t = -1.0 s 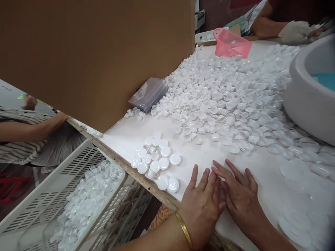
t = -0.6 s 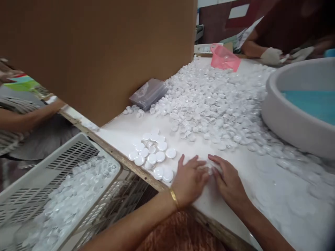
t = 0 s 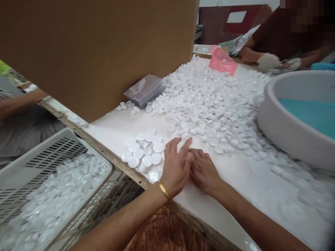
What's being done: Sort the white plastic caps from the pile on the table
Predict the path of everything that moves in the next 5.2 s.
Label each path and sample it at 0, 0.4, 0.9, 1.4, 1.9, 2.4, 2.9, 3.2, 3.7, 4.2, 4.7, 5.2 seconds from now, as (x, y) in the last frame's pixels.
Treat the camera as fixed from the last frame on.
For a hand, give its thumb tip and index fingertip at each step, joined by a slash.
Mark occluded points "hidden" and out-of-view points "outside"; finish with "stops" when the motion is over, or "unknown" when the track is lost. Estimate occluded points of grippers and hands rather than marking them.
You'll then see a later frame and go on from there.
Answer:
large white plastic cap: (180, 162) (165, 156) (165, 156) hidden hidden hidden hidden hidden hidden hidden hidden hidden
left hand: (190, 153)/(191, 138) (198, 155)/(200, 139) (141, 126)/(159, 124) (178, 82)/(191, 81) (216, 88)/(225, 90) (248, 95)/(252, 97) (234, 105)/(237, 110) (237, 110)/(243, 115) (280, 48)/(286, 55) (224, 43)/(256, 30) (215, 58)/(222, 58) (202, 52)/(218, 44)
right hand: (186, 162)/(181, 155) (181, 166)/(174, 152) (176, 166)/(175, 150) (180, 139)/(161, 137) (202, 124)/(177, 117) (211, 130)/(192, 108) (234, 114)/(212, 103) (244, 109)/(225, 99) (257, 99)/(239, 91) (241, 99)/(225, 99) (215, 111)/(200, 109) (213, 112)/(197, 116)

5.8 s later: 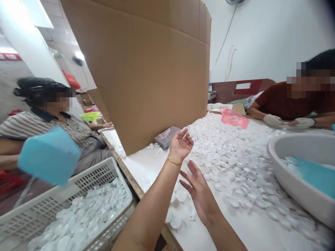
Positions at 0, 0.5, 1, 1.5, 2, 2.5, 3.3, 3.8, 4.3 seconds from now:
large bunch of white caps: (176, 208) (176, 208) (176, 208) (176, 208) (175, 198) (170, 200) (170, 187) (170, 179) (131, 171)
left hand: (182, 133)/(189, 132) (179, 154)/(181, 154) (180, 152)/(185, 151) (168, 169)/(169, 162) (174, 182)/(179, 175) (166, 195)/(172, 180) (163, 197)/(170, 180) (176, 180)/(178, 176) (148, 161)/(152, 160)
right hand: (188, 173)/(189, 162) (171, 196)/(170, 173) (165, 203)/(163, 181) (182, 199)/(182, 182) (171, 231)/(175, 195) (172, 235)/(177, 191) (166, 216)/(174, 186) (179, 191)/(182, 180) (147, 177)/(152, 168)

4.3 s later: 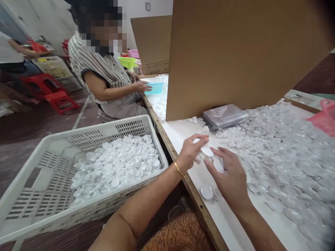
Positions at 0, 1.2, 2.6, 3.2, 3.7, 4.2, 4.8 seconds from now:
small bunch of white caps: hidden (237, 173) (215, 184) (225, 178) (184, 156) hidden hidden
left hand: (208, 139)/(208, 138) (241, 176)/(245, 158) (206, 196)/(218, 164) (220, 188)/(227, 170) (184, 166)/(187, 147) (145, 154)/(145, 146) (242, 190)/(242, 185)
right hand: (207, 160)/(211, 150) (266, 192)/(263, 180) (211, 203)/(227, 169) (224, 190)/(223, 170) (179, 165)/(181, 148) (185, 165)/(183, 155) outside

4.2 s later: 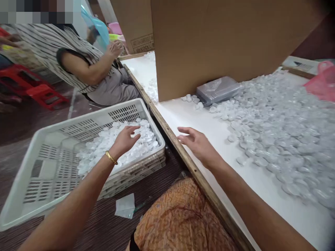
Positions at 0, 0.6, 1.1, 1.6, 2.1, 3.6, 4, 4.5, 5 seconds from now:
handful of small white caps: hidden hidden (309, 179) (275, 182) (247, 158) (252, 174) hidden hidden hidden
left hand: (140, 135)/(140, 128) (231, 153)/(232, 149) (290, 166)/(297, 157) (279, 170)/(285, 162) (199, 99)/(194, 92) (246, 176)/(254, 170) (235, 172)/(231, 169) (232, 147)/(228, 142) (232, 153)/(231, 150)
right hand: (178, 137)/(176, 130) (281, 216)/(269, 199) outside (287, 187)/(288, 172) (238, 183)/(242, 168) (262, 192)/(257, 184) (257, 195)/(250, 200) (264, 202)/(260, 192) (268, 197)/(259, 194)

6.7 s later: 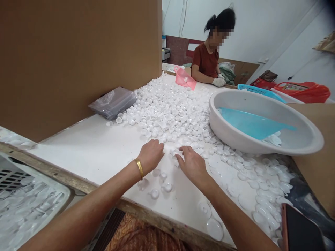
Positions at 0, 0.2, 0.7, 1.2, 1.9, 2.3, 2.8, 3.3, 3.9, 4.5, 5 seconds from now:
small white plastic cap: (178, 153) (176, 153) (176, 161) (185, 167) (182, 182) (179, 182) (176, 182) stops
left hand: (162, 154)/(162, 153) (169, 152)/(172, 152) (163, 158)/(166, 155) (166, 156)/(169, 156) (137, 159)/(141, 154) (143, 158)/(152, 155) (147, 147)/(148, 146) (136, 153)/(136, 153) (146, 153)/(146, 152) (145, 140)/(142, 144) (135, 147)/(134, 146)
right hand: (177, 153)/(178, 150) (175, 155)/(178, 155) (174, 163)/(173, 157) (183, 167)/(181, 164) (179, 183)/(177, 182) (163, 165)/(159, 157) (161, 150)/(158, 146) (163, 153)/(163, 158) (164, 140)/(164, 134) (164, 149)/(162, 151) (166, 152)/(165, 147)

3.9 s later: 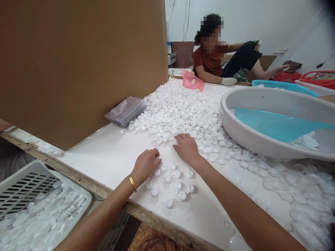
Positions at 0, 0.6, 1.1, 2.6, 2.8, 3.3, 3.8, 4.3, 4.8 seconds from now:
white plastic cap: hidden hidden hidden (155, 161) (151, 162) (151, 159) (152, 157) (149, 155) (143, 157)
left hand: (159, 159)/(158, 158) (157, 146)/(155, 150) (148, 153)/(147, 152) (158, 162)/(158, 163) (150, 163)/(151, 164) (147, 160)/(151, 158) (149, 164)/(153, 159) (147, 165)/(151, 161) (148, 166)/(153, 158)
right hand: (176, 145)/(175, 138) (176, 154)/(174, 156) (179, 158)/(178, 152) (176, 170)/(173, 166) (161, 168)/(161, 165) (149, 160)/(153, 158) (151, 158)/(155, 156) (153, 154)/(145, 148) (157, 158)/(143, 152)

